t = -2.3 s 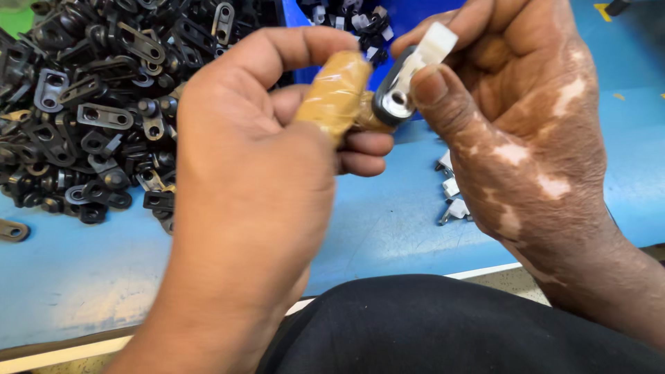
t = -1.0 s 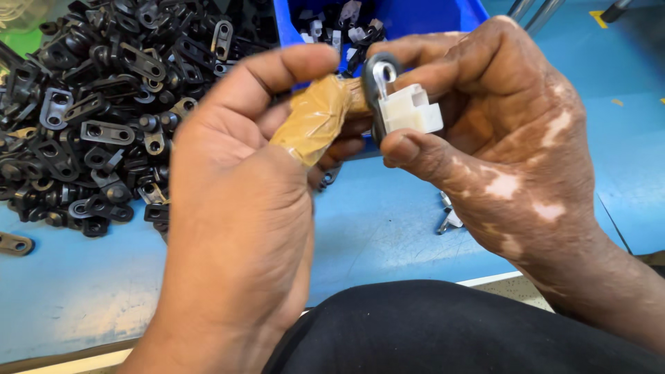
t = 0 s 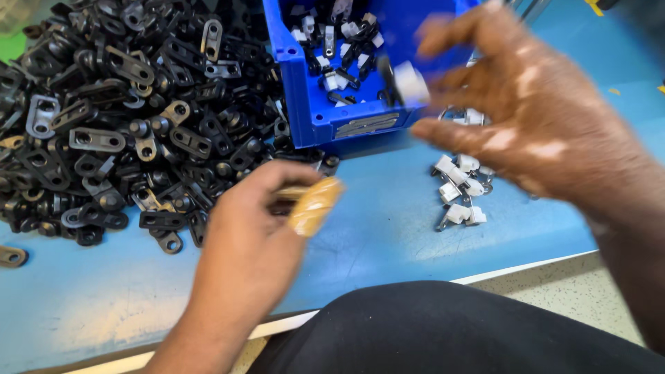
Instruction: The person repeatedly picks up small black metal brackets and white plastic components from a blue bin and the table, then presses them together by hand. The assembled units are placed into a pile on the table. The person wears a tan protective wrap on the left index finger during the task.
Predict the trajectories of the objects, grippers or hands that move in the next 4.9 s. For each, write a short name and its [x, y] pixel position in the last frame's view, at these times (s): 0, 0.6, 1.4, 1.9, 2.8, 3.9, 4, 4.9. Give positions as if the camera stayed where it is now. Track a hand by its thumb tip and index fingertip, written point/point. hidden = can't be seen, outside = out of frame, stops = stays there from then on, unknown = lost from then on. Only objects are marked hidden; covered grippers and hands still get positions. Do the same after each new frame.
white plastic connector: hidden hidden [418, 161] [375, 142] [391, 110] [384, 90] [386, 97] [453, 88]
black oval bracket: hidden [334, 208] [348, 187] [360, 170] [356, 131] [367, 157] [371, 160] hidden
left hand: [317, 212]/[319, 180] [338, 231]/[340, 199] [299, 213]/[291, 173] [337, 175]/[338, 149] [311, 126]/[355, 132] [365, 88]/[355, 42] [365, 82]/[355, 23] [407, 45]/outside
right hand: [421, 138]/[435, 63] [421, 192]/[416, 162] [422, 165]/[419, 155] [376, 160]/[371, 133] [393, 126]/[395, 84] [371, 125]/[372, 62] [366, 128]/[383, 77] [392, 99]/[413, 78]

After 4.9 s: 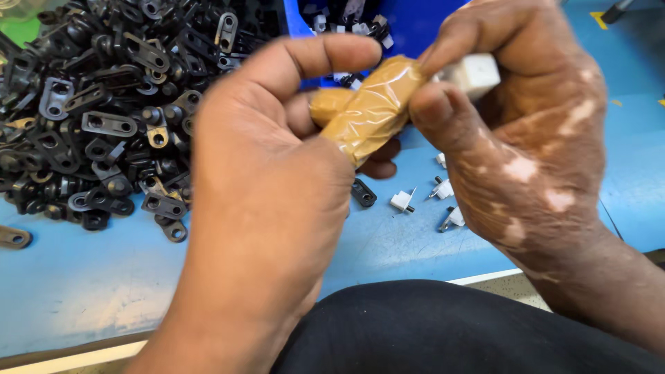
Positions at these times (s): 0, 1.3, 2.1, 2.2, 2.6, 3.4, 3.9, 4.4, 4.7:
white plastic connector: [473, 76] [492, 156] [456, 163] [434, 178] hidden hidden hidden hidden hidden
black oval bracket: hidden [504, 114] [436, 142] [410, 168] hidden hidden hidden hidden hidden
white plastic connector: [401, 201] [401, 201] [401, 201] [401, 201] [399, 204] [421, 146] [412, 157] [419, 96] [420, 115]
black oval bracket: hidden hidden hidden hidden hidden [400, 201] [375, 149] [411, 139] [395, 178]
left hand: [433, 33]/outside [443, 144]/[446, 86] [409, 166]/[400, 135] [368, 186]/[357, 158] [315, 232]/[318, 215] [377, 164]/[388, 166] [361, 147]/[387, 164] [390, 128]/[382, 72] [399, 87]/[398, 57]
right hand: [416, 84]/[433, 68] [457, 197]/[530, 130] [425, 202]/[438, 126] [424, 202]/[419, 135] [409, 219]/[381, 193] [410, 171]/[420, 127] [418, 170]/[419, 130] [427, 125]/[420, 82] [423, 149]/[454, 90]

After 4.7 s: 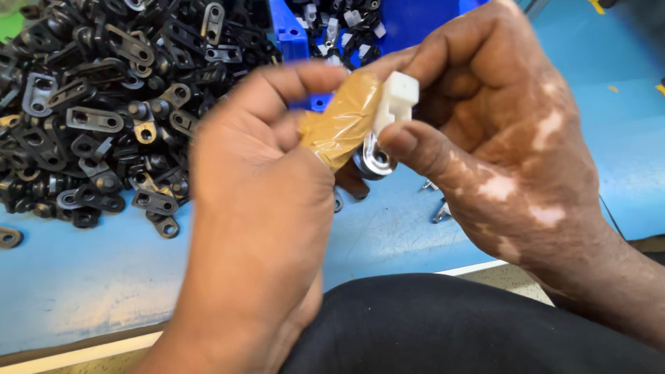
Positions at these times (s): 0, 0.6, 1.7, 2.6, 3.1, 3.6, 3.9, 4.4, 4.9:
white plastic connector: [397, 101] [437, 60] [420, 82] [428, 160] [337, 88] stops
black oval bracket: [369, 164] [401, 109] [405, 49] [413, 188] hidden hidden hidden hidden hidden
white plastic connector: [447, 192] [447, 192] [447, 192] [438, 181] [437, 178] [404, 126] [386, 109] [390, 66] [400, 51]
black oval bracket: [357, 186] [357, 186] [357, 186] [365, 174] [368, 169] [362, 168] [358, 122] [401, 111] [371, 116]
left hand: [367, 69]/[368, 39] [380, 90]/[364, 55] [386, 36]/outside [368, 183]/[358, 143] [356, 191]/[352, 168] [340, 156]/[347, 152] [325, 116]/[358, 132] [368, 108]/[368, 59] [365, 47]/[369, 15]
right hand: [395, 134]/[427, 72] [414, 83]/[456, 45] [415, 117]/[453, 47] [409, 180]/[415, 137] [429, 188]/[429, 161] [405, 144]/[392, 110] [392, 127]/[394, 82] [401, 84]/[393, 60] [385, 87]/[423, 27]

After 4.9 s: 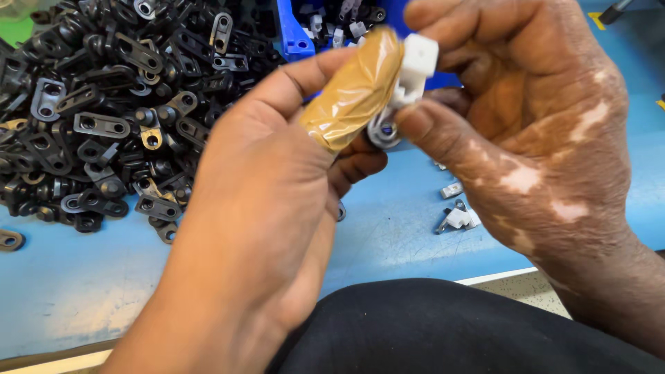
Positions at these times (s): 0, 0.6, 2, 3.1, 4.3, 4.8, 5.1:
white plastic connector: [415, 68] [466, 41] [480, 78] hidden hidden hidden hidden
black oval bracket: [382, 130] [410, 80] hidden hidden hidden hidden hidden
white plastic connector: [457, 218] [457, 218] [457, 218] [441, 214] [384, 285] [406, 119] [410, 135]
black oval bracket: hidden hidden hidden [312, 163] [290, 227] [370, 148] [373, 132]
left hand: [380, 62]/[383, 30] [380, 54]/[374, 44] [422, 39]/[440, 8] [337, 167]/[334, 151] [284, 246]/[284, 221] [332, 145]/[363, 147] [349, 143]/[377, 156]
right hand: [400, 103]/[439, 45] [448, 94]/[478, 50] [421, 132]/[492, 52] [437, 230]/[435, 208] [407, 305]/[371, 287] [413, 146]/[418, 104] [420, 142]/[407, 104]

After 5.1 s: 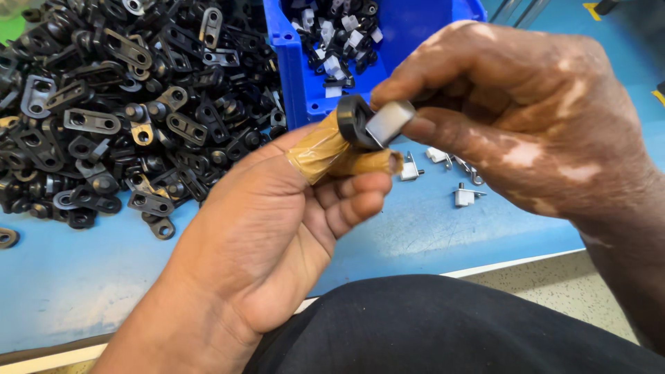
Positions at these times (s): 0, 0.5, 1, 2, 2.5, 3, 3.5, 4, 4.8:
white plastic connector: [389, 123] [389, 78] [428, 43] [491, 43] [418, 65] [416, 92] [420, 123] [385, 69] [385, 69]
black oval bracket: [355, 123] [368, 104] [390, 115] [376, 69] [368, 42] [383, 87] [395, 124] hidden hidden
white plastic connector: [408, 170] [408, 170] [408, 170] [408, 170] [408, 170] [408, 170] [411, 172] [413, 173] [455, 193]
black oval bracket: [329, 206] [329, 206] [329, 206] [329, 206] [329, 206] [329, 206] [329, 206] [346, 202] [423, 192]
left hand: [331, 133]/[360, 146] [359, 102]/[359, 31] [372, 111]/[364, 79] [382, 72]/[359, 15] [338, 51]/[326, 8] [384, 82]/[378, 37] [372, 141]/[366, 103] [326, 210]/[338, 190] [404, 189]/[418, 184]
right hand: [399, 130]/[384, 92] [413, 110]/[410, 59] [415, 85]/[444, 43] [435, 57]/[441, 51] [375, 61]/[389, 33] [392, 120]/[444, 48] [378, 158]/[398, 101] [401, 177]/[395, 154] [440, 202]/[437, 182]

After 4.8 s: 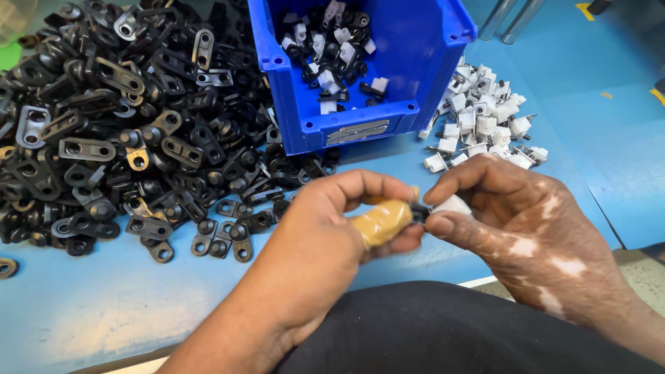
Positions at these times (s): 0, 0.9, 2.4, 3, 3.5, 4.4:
white plastic connector: [451, 209] [374, 157] [465, 79] [426, 110] [411, 154] hidden
black oval bracket: [418, 212] [346, 167] [379, 110] hidden [424, 109] hidden
white plastic connector: [448, 221] [448, 221] [448, 221] [448, 221] [461, 217] [469, 215]
left hand: [399, 208]/[413, 202] [327, 151]/[357, 166] [353, 110]/[348, 77] [365, 72]/[369, 5] [386, 120]/[384, 72] [296, 187]/[292, 169]
right hand: [436, 220]/[433, 198] [391, 168]/[382, 137] [423, 93]/[431, 78] [417, 159]/[455, 84] [373, 186]/[450, 109] [455, 224]/[449, 206]

